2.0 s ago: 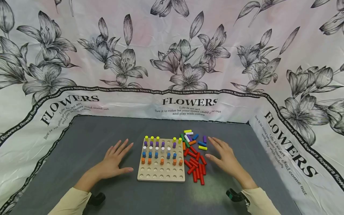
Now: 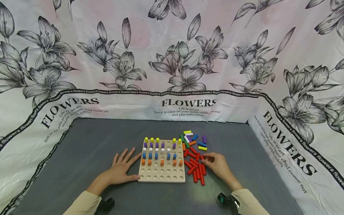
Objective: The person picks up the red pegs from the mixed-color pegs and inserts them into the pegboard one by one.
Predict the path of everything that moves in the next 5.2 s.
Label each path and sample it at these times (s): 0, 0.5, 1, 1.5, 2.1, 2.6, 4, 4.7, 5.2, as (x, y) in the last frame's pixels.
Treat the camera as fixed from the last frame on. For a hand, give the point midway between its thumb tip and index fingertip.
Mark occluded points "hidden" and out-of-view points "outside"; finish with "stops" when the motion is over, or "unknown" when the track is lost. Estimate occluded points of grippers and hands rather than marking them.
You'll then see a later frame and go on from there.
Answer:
red peg: (202, 158) (203, 158) (202, 156) (197, 158) (191, 161) (188, 163) (184, 166) stops
right hand: (204, 158) (204, 157) (204, 156) (199, 158) (192, 161) (190, 163) (185, 167) stops

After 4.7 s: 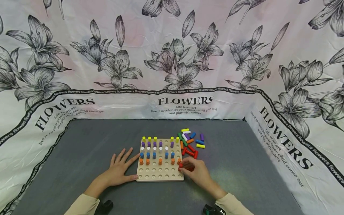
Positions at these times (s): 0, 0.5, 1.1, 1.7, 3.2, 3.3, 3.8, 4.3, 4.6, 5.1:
right hand: (182, 166) (182, 167) (182, 167) (182, 167) (195, 146) (195, 147) (193, 147) stops

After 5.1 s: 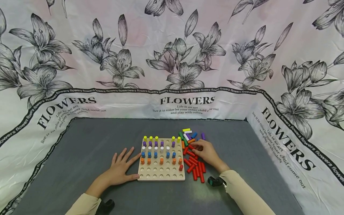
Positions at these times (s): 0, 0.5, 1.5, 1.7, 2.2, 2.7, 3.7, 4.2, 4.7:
red peg: (191, 148) (191, 145) (189, 146) (189, 147) (187, 150) (184, 154) (179, 161) (177, 164) (175, 165)
right hand: (193, 147) (193, 146) (191, 147) (191, 147) (188, 151) (185, 156) (181, 162) (179, 164) (177, 166)

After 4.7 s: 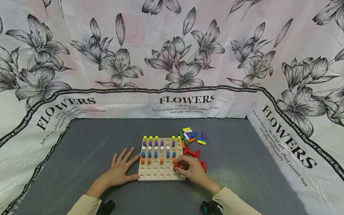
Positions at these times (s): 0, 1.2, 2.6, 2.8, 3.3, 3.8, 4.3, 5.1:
right hand: (177, 166) (176, 166) (185, 155) (187, 150) (191, 147) (193, 149) (192, 151) (192, 152)

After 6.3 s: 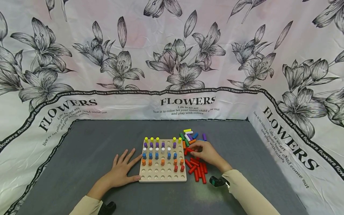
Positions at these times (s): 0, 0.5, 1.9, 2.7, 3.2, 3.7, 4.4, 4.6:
red peg: (190, 150) (188, 151) (179, 154) (175, 156) (174, 158) (172, 161) (171, 162) (171, 163)
right hand: (192, 150) (190, 151) (181, 155) (177, 157) (175, 158) (174, 161) stops

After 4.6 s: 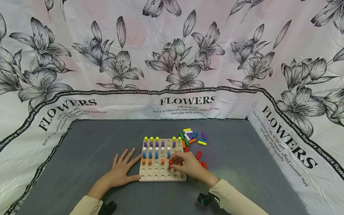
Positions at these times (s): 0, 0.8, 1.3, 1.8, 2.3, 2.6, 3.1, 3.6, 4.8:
right hand: (172, 163) (171, 166) (171, 167) (171, 166) (171, 166) (171, 167) (172, 164) (176, 160) (196, 151)

